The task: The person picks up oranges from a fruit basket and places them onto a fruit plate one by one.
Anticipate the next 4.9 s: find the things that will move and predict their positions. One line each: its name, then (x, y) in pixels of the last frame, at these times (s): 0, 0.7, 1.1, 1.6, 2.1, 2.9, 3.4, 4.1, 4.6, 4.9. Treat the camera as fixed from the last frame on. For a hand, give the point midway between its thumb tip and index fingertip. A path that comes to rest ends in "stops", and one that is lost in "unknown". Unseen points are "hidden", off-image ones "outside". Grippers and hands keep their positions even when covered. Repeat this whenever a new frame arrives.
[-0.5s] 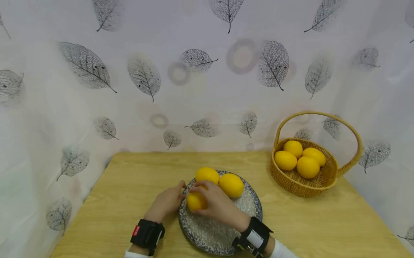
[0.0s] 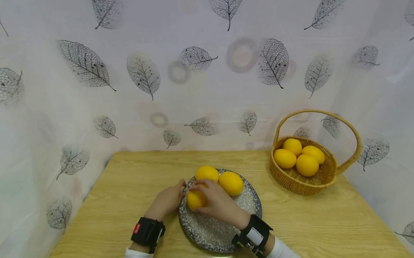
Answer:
right hand: (191, 200) (195, 195) (200, 188) (231, 159) (277, 147) (299, 159) stops

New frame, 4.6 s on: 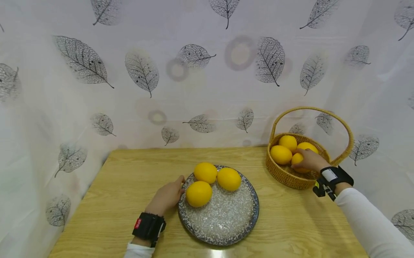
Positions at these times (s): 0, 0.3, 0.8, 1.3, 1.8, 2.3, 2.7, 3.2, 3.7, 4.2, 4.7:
yellow-orange citrus fruit: (301, 162) (301, 162) (300, 162) (300, 162) (299, 161) (300, 160) (300, 160) (300, 159) (300, 154) (295, 150) (289, 148)
right hand: (293, 159) (294, 157) (295, 158) (296, 159) (296, 158) (297, 157) (297, 157) (298, 156) (297, 152) (292, 146) (285, 144)

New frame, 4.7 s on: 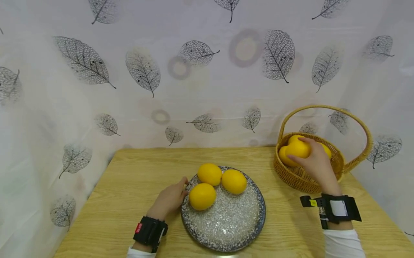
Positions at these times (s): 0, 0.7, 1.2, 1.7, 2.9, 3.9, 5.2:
yellow-orange citrus fruit: (298, 151) (289, 150) (281, 152) (271, 156) (236, 177) (223, 191) (220, 197)
right hand: (295, 146) (286, 146) (277, 148) (265, 153) (230, 177) (216, 194) (213, 199)

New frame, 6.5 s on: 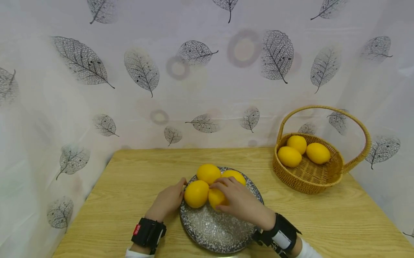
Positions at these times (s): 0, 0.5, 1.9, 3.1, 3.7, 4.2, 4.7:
right hand: (212, 198) (210, 196) (263, 140) (291, 138) (290, 140) (289, 143) (287, 146)

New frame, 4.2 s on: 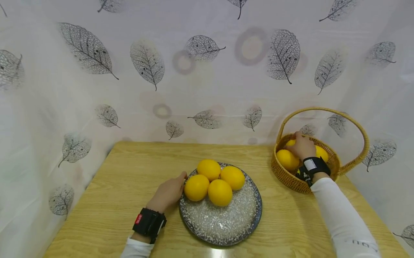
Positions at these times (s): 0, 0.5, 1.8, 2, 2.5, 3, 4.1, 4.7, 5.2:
yellow-orange citrus fruit: (294, 148) (292, 150) (287, 160) (287, 159) (287, 154) (281, 158) (256, 182) (249, 199) (246, 197)
wicker basket with handle: (307, 164) (305, 168) (303, 178) stops
right hand: (290, 143) (287, 145) (281, 157) (281, 156) (283, 149) (278, 152) (248, 180) (241, 198) (238, 194)

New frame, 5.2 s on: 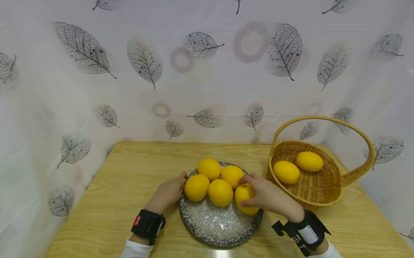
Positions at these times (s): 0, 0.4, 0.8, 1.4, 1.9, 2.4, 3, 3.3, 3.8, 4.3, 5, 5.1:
right hand: (239, 195) (238, 196) (237, 200) (236, 199) (236, 199) (238, 197) (245, 179) (263, 158) (292, 144) (303, 151) (298, 156) (298, 156)

